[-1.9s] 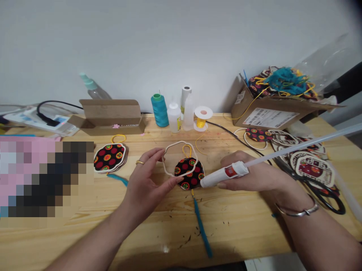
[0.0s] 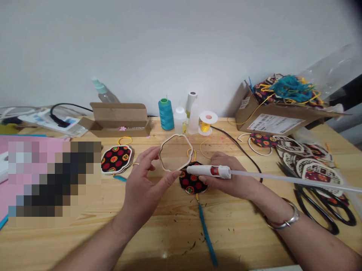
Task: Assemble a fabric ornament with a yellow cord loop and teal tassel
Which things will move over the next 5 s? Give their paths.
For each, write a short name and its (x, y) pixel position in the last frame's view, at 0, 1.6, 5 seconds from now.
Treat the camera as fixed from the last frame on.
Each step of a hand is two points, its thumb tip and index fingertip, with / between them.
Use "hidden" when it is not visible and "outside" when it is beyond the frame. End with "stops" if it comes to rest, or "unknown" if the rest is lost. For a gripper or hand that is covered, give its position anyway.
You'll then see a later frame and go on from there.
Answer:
white hot glue gun: (210, 171) (211, 179) hidden
cream scalloped outline frame: (175, 154) (176, 153) (191, 168)
left hand: (175, 169)/(164, 148) (174, 170)/(164, 148) (189, 184)/(181, 158)
right hand: (201, 177)/(215, 181) (202, 189)/(217, 188) unknown

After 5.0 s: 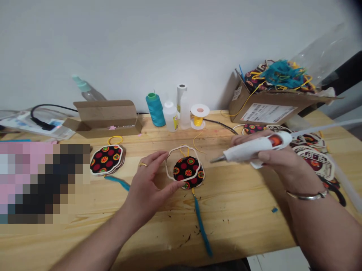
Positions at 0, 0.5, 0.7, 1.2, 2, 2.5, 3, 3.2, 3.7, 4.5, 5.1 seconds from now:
white hot glue gun: hidden (231, 139) (227, 141) (224, 144) (222, 146) (220, 146) (218, 147) (217, 147) stops
cream scalloped outline frame: (183, 163) (189, 171) stops
left hand: (181, 180)/(172, 154) (186, 186)/(181, 159) (186, 186)/(181, 160) (186, 187)/(180, 160) (186, 187)/(179, 161) (184, 186)/(179, 162) (184, 187)/(180, 163) (184, 187)/(180, 162) (183, 187)/(181, 162) (183, 184)/(180, 162) (183, 182)/(183, 157)

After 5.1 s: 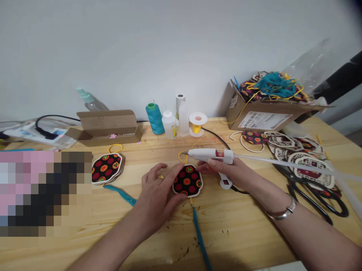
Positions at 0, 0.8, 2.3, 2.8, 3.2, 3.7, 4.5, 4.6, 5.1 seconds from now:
white hot glue gun: (213, 156) (213, 156) (232, 145) (230, 146) (229, 146) (230, 146) (244, 132) (241, 133) (231, 154)
left hand: (182, 191)/(182, 165) (181, 190)/(185, 167) (193, 191)/(198, 170) (194, 190)/(201, 172) (194, 190)/(201, 172) (181, 182)/(177, 155) (180, 196)/(176, 159) stops
right hand: (209, 162)/(199, 160) (208, 162)/(199, 160) (229, 146)/(220, 152) (226, 147)/(215, 148) (226, 147)/(215, 148) (228, 147)/(216, 149) (243, 135)/(229, 140) (236, 139)/(228, 142) (233, 160)/(229, 154)

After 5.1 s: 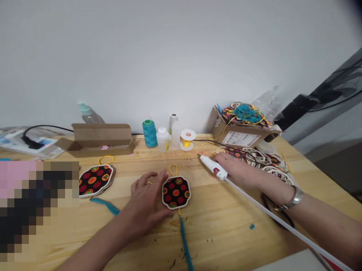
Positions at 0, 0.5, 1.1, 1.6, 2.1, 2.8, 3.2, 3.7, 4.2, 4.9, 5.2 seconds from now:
white hot glue gun: (215, 168) (208, 162) (215, 160) stops
right hand: (217, 173)/(213, 167) (219, 164)/(209, 158) (181, 180)/(171, 174) (187, 203)/(179, 175) (186, 205)/(177, 181) (185, 206)/(178, 183) (186, 207)/(177, 182) (186, 207)/(178, 183) (186, 207)/(177, 183) (190, 206)/(188, 186) (189, 204)/(189, 186)

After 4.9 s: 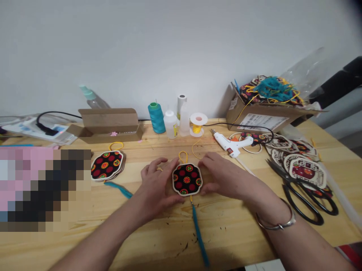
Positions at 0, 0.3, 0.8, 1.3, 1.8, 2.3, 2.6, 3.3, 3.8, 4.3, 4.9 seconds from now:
cream scalloped outline frame: (187, 179) (187, 180) (188, 178) (190, 179) (190, 182) (189, 188) (188, 187) (188, 187) (187, 187) (179, 174) (179, 175)
patterned fabric ornament with yellow loop and teal tassel: (187, 180) (187, 180) (188, 179) (191, 180) (190, 183) (189, 188) (189, 188) (188, 188) (187, 188) (179, 174) (180, 175)
left hand: (183, 195)/(181, 160) (182, 193)/(181, 160) (182, 189)/(184, 162) (182, 190)/(187, 161) (185, 201)/(187, 163) (188, 210)/(194, 170) (187, 210)/(190, 167) (186, 209)/(189, 167) (185, 208)/(187, 166) (182, 191)/(179, 156) (182, 191)/(179, 157)
right hand: (202, 193)/(200, 173) (201, 191)/(201, 173) (199, 163)/(195, 169) (197, 163)/(197, 169) (196, 165)/(196, 171) (194, 169)/(194, 174) (194, 169)/(194, 173) (194, 169)/(193, 173) (194, 168)/(193, 173) (188, 184)/(186, 183) (188, 182)/(188, 185)

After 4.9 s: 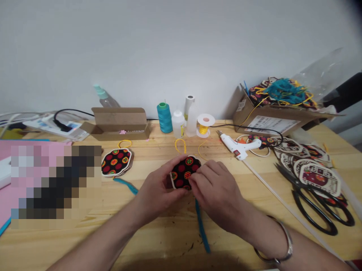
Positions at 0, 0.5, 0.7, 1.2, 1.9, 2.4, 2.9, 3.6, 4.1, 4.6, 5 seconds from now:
cream scalloped outline frame: (187, 174) (186, 171) (185, 171) (189, 177) (182, 169) (185, 175) (188, 181) (188, 181) (186, 176) (181, 169) (186, 173)
patterned fabric ornament with yellow loop and teal tassel: (187, 175) (186, 172) (185, 172) (189, 177) (183, 169) (186, 175) (188, 182) (188, 182) (186, 177) (181, 170) (187, 174)
left hand: (189, 190)/(187, 156) (189, 190)/(183, 153) (189, 189)/(183, 153) (190, 195)/(189, 159) (187, 185)/(180, 151) (188, 192)/(187, 158) (188, 199)/(189, 162) (189, 200)/(190, 162) (188, 194)/(186, 158) (186, 185)/(181, 152) (190, 190)/(186, 156)
right hand: (196, 182)/(194, 185) (242, 148)/(241, 149) (207, 167)/(206, 170) (197, 175)/(196, 172) (224, 155)/(223, 157) (202, 174)/(200, 177) (199, 177)/(199, 179) (197, 175)/(194, 174) (201, 180)/(199, 186) outside (201, 170)/(199, 172)

